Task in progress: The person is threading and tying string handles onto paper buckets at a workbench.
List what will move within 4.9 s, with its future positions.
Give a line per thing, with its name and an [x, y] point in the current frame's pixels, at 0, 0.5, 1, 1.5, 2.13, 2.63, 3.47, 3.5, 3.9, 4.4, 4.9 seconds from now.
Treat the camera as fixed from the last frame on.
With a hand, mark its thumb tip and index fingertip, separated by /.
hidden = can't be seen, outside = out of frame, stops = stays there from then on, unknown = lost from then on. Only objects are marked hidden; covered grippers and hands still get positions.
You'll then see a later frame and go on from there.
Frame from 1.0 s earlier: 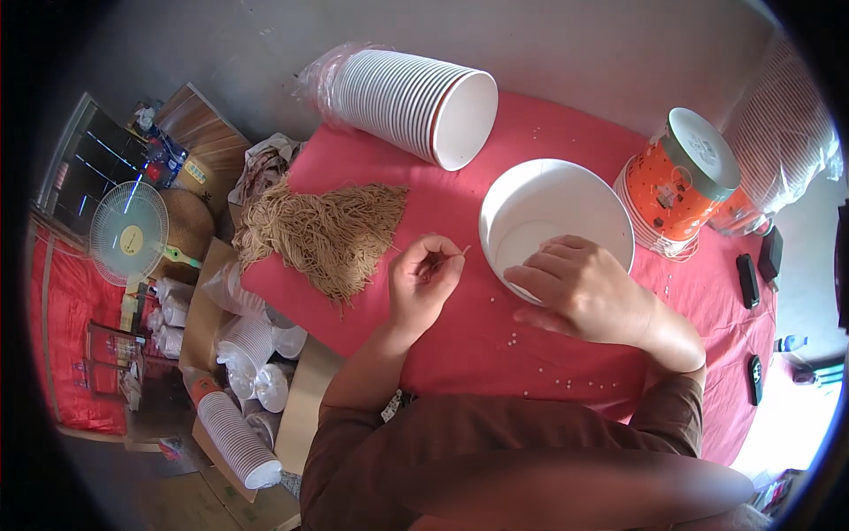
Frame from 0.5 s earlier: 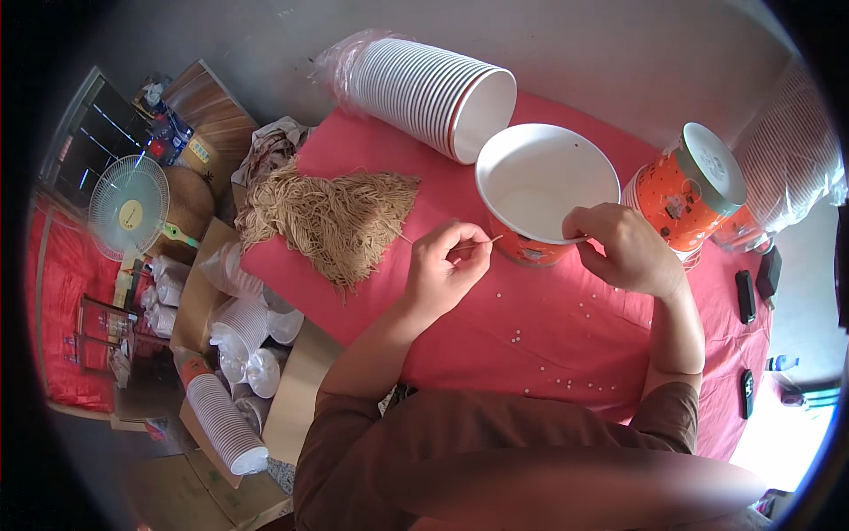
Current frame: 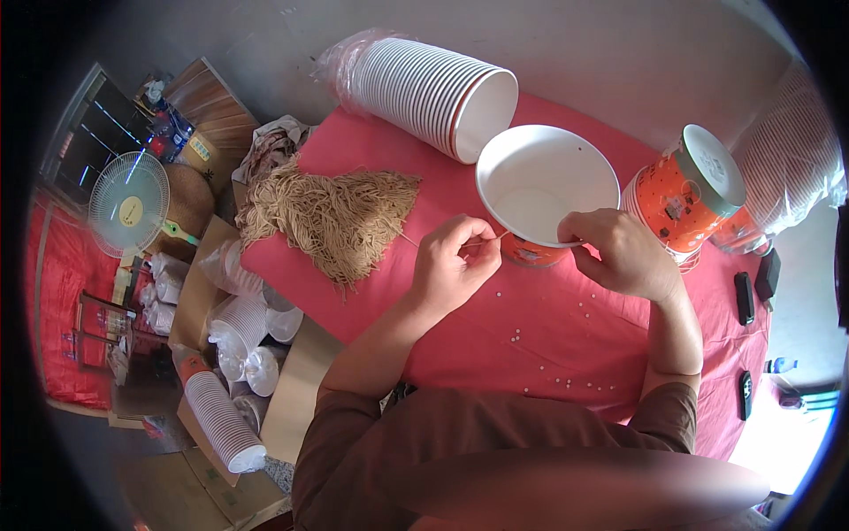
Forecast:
orange paper bucket with white inside: [545, 195] [548, 197] [551, 191] [580, 196] [600, 218] [563, 185] [569, 199] stops
single piece of tan string: [413, 243] [414, 243] [418, 244] [518, 224] [581, 293] [568, 194] [628, 249] [627, 249] [566, 270] stops
left hand: [495, 244]/[486, 239] [498, 237]/[491, 235] [502, 236]/[494, 234] [484, 237]/[482, 231] [550, 291]/[564, 248] [472, 180]/[479, 168] [450, 234]/[467, 215] [448, 240]/[465, 223] [459, 258]/[487, 248] [466, 218]/[468, 210] [508, 218]/[510, 209]
right hand: [584, 252]/[572, 239] [569, 261]/[562, 241] [528, 227]/[525, 218] [664, 167]/[660, 168] [676, 212]/[667, 209] [704, 215]/[696, 208] [805, 275]/[799, 260] [805, 295]/[803, 274] [617, 267]/[616, 249] [560, 258]/[564, 251] [558, 242]/[559, 235]

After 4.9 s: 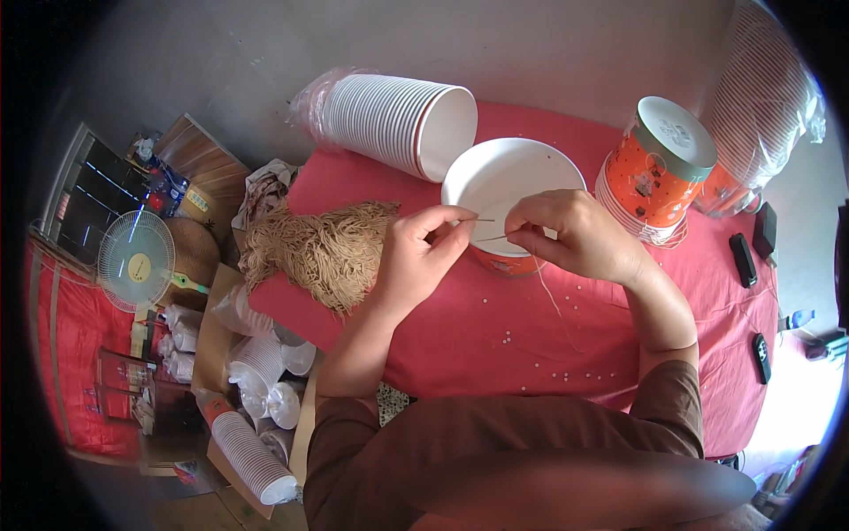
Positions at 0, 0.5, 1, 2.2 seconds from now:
single piece of tan string: [536, 263] [541, 266] [521, 270] [517, 279]
left hand: [470, 228]/[472, 220] [475, 236]/[479, 234] [475, 239]/[480, 235] [484, 254]/[482, 244]
right hand: [519, 243]/[519, 235] [516, 214]/[513, 202] [506, 238]/[502, 224] [496, 250]/[496, 237]

